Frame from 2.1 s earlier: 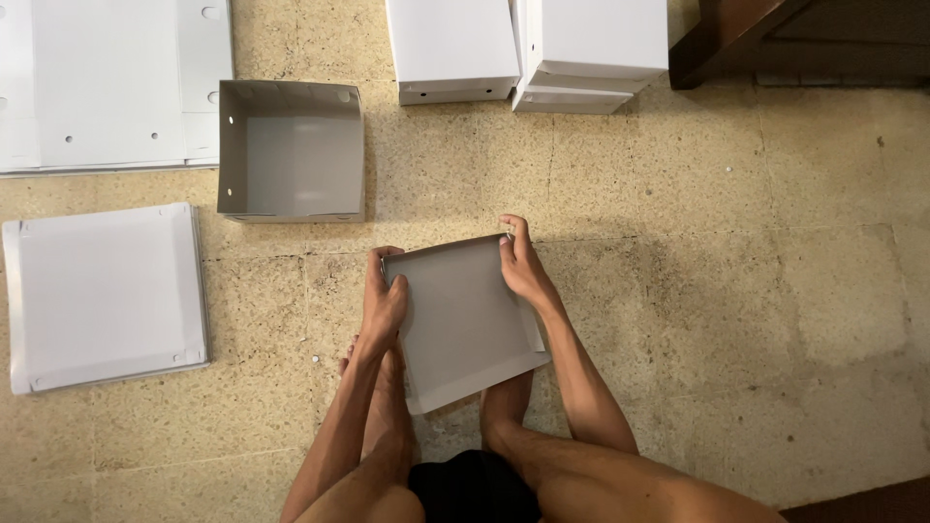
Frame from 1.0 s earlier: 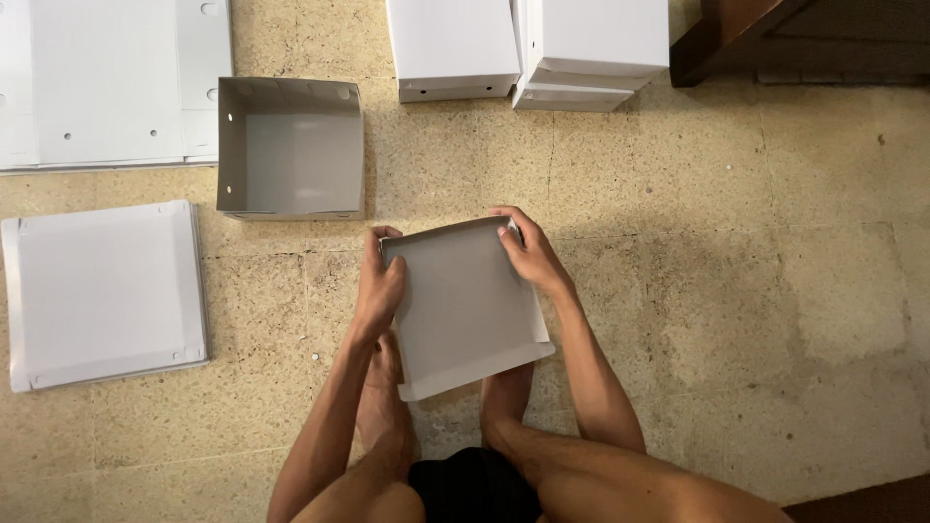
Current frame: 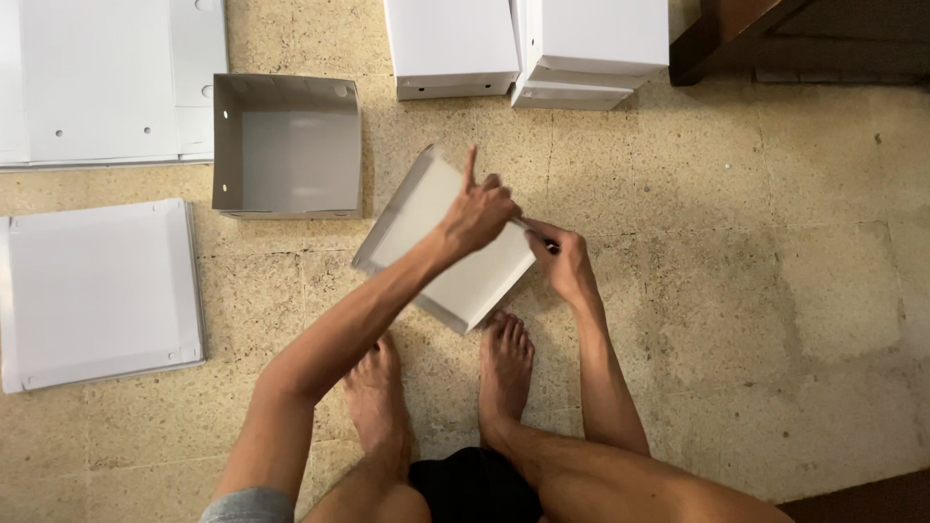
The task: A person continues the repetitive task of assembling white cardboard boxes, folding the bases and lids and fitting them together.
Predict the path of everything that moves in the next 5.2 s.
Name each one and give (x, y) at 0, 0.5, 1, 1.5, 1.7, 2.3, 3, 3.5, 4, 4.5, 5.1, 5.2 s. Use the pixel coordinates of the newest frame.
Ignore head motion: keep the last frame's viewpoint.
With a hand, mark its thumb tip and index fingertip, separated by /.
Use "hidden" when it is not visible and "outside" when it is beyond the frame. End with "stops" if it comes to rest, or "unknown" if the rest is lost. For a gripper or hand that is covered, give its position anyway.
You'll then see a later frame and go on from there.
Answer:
shallow cardboard box lid: (445, 240) (460, 198) (446, 187) (431, 183) (429, 183) (427, 184) (425, 185) (425, 188) (446, 189) (514, 208) (501, 222) (502, 223)
left hand: (508, 216)/(519, 212) (520, 269)/(509, 266) (493, 257)/(487, 262) (478, 252)/(478, 256) (476, 252)/(477, 251) (475, 252)/(475, 250) (476, 254)/(476, 249) (481, 253)/(482, 252) (491, 245)/(494, 242) (465, 260)/(467, 260) (441, 283)/(442, 280) (441, 283)/(445, 280)
right hand: (526, 234)/(523, 220) (531, 235)/(517, 251) (498, 248)/(495, 252) (482, 246)/(479, 247) (481, 247)/(478, 248) (483, 248)/(479, 252) (480, 247)/(472, 251) (494, 244)/(475, 249) (513, 247)/(492, 238) (477, 263)/(479, 255) (451, 280)/(450, 279) (452, 280)/(450, 279)

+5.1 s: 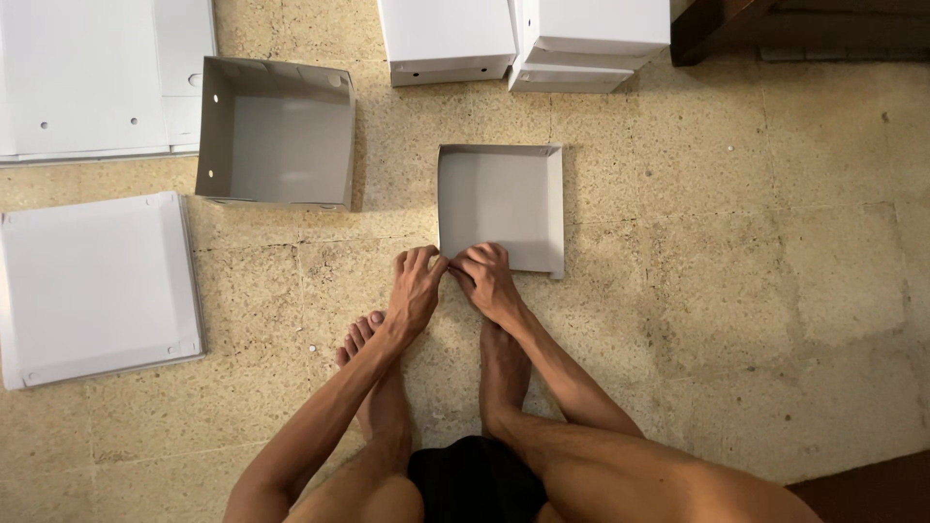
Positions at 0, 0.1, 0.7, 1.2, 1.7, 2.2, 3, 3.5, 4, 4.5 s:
left hand: (440, 272)/(441, 270) (440, 272)/(444, 269) (442, 269)/(441, 258) (437, 267)/(441, 261) (439, 269)/(444, 264) (440, 243)/(419, 212) (472, 216)/(450, 182) (409, 215)/(412, 189) (425, 249)/(414, 222) (524, 271)/(533, 264)
right hand: (450, 269)/(449, 268) (451, 269)/(449, 269) (453, 267)/(455, 269) (449, 265)/(447, 265) (455, 263)/(450, 264) (457, 266)/(452, 238) (462, 241)/(461, 204) (503, 214)/(490, 192) (574, 253)/(572, 247) (564, 256)/(560, 250)

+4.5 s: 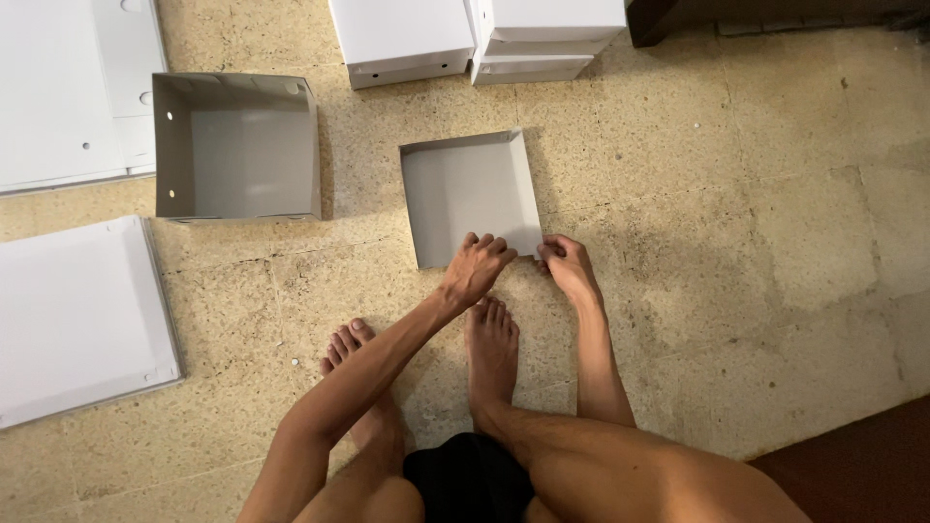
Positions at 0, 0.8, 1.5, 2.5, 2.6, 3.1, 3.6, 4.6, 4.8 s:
shallow cardboard box lid: (469, 199) (430, 242) (396, 258) (381, 251) (381, 251) (379, 251) (377, 250) (390, 250) (405, 226)
left hand: (504, 265)/(512, 258) (503, 264)/(502, 258) (483, 231)/(485, 226) (454, 234)/(453, 223) (453, 235)/(455, 227) (450, 236)/(455, 230) (451, 235)/(453, 229) (472, 244)/(475, 242) (479, 256)/(481, 255)
right hand: (541, 247)/(537, 241) (505, 234)/(501, 234) (467, 257)/(470, 231) (463, 236)/(462, 237) (461, 236)/(461, 237) (459, 235)/(461, 233) (458, 233)/(458, 231) (481, 238)/(471, 240) (489, 256)/(488, 232)

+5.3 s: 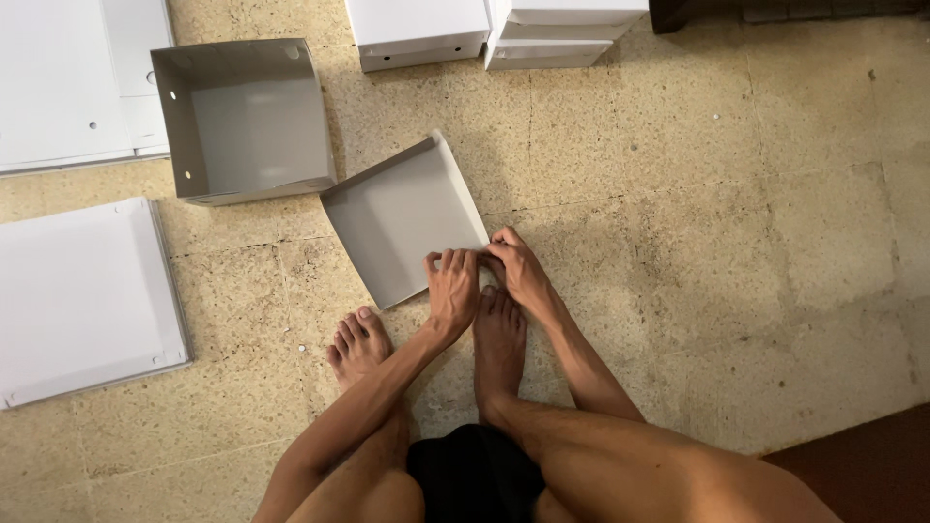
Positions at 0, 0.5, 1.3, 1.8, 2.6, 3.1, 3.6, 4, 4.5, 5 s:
shallow cardboard box lid: (405, 218) (404, 225) (407, 225) (405, 226) (403, 228) (403, 229) (410, 237) (410, 239) (411, 239) (443, 214)
left hand: (480, 283)/(472, 267) (471, 269)/(467, 271) (471, 272)/(466, 275) (480, 270)/(476, 271) (479, 269)/(476, 268) (477, 272)/(474, 270) (481, 289)/(483, 286) stops
right hand: (488, 259)/(486, 261) (482, 268)/(484, 271) (490, 274)/(485, 271) (488, 268)/(485, 249) (485, 268)/(478, 244) (485, 270)/(478, 243) (457, 231)/(467, 197) (455, 232)/(462, 201) (458, 230)/(463, 201) (497, 176)/(507, 149)

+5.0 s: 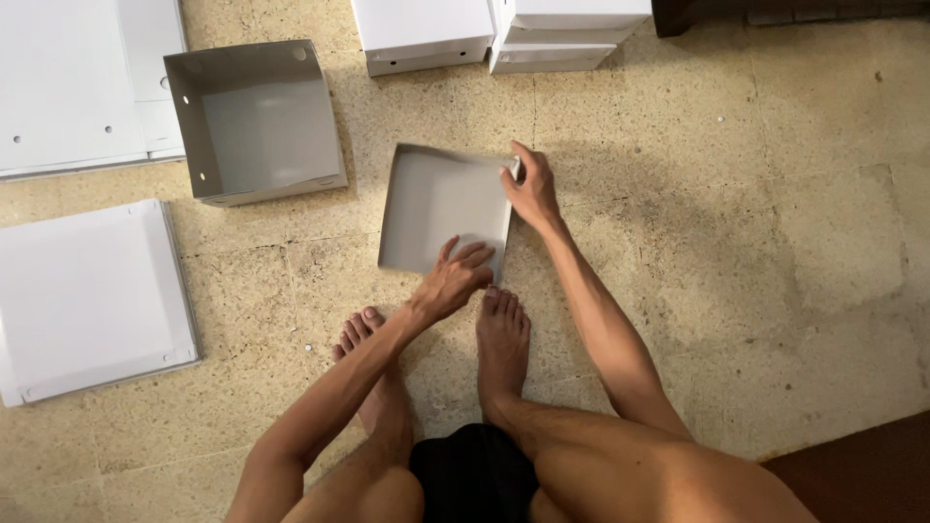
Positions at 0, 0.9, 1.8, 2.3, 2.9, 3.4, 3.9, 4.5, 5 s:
shallow cardboard box lid: (448, 212) (446, 169) (445, 159) (435, 158) (433, 153) (432, 157) (424, 155) (441, 158) (479, 181)
left hand: (487, 285)/(486, 283) (498, 253)/(490, 251) (478, 238)/(471, 243) (463, 237)/(460, 237) (464, 234)/(461, 234) (465, 236)/(463, 236) (462, 239)/(463, 235) (462, 241)/(467, 240) (439, 258)/(439, 259)
right hand: (501, 174)/(511, 147) (493, 235)/(491, 242) (475, 240)/(475, 244) (471, 236)/(469, 237) (468, 233)/(466, 235) (469, 232)/(466, 236) (466, 232)/(463, 247) (480, 236)/(474, 223) (450, 254)/(453, 257)

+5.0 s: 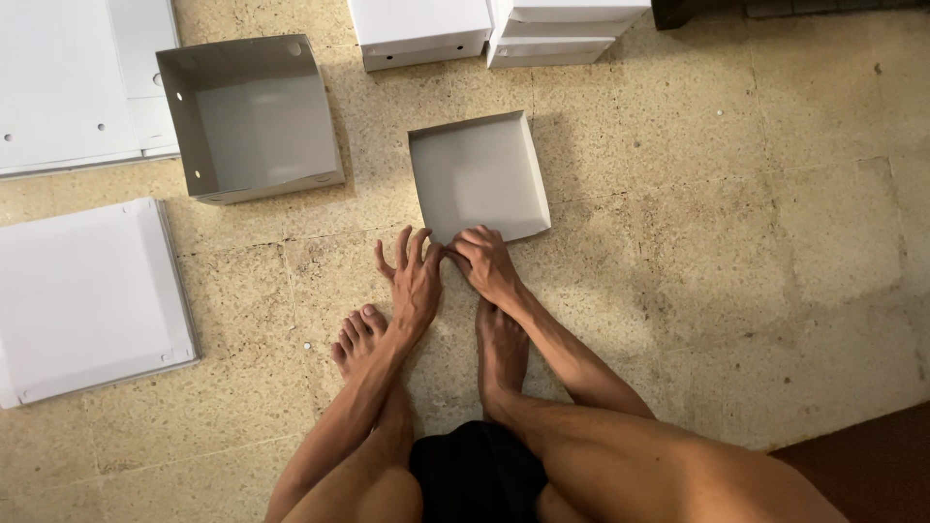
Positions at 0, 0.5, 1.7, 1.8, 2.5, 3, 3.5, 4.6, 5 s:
shallow cardboard box lid: (478, 179) (484, 206) (495, 209) (497, 209) (498, 210) (497, 211) (488, 204) (488, 204) (461, 198)
left hand: (438, 257)/(438, 257) (415, 292)/(409, 279) (426, 274)/(432, 246) (425, 275)/(432, 247) (430, 273)/(430, 257) (429, 276)/(432, 258) (445, 278)/(408, 239) (429, 213)/(396, 184) (435, 191)/(404, 162)
right hand: (449, 252)/(452, 256) (442, 269)/(446, 269) (440, 266)/(441, 266) (441, 266)/(442, 266) (437, 265)/(439, 265) (437, 269)/(443, 271) (485, 272)/(512, 215) (518, 217)/(546, 178) (490, 198)/(519, 170)

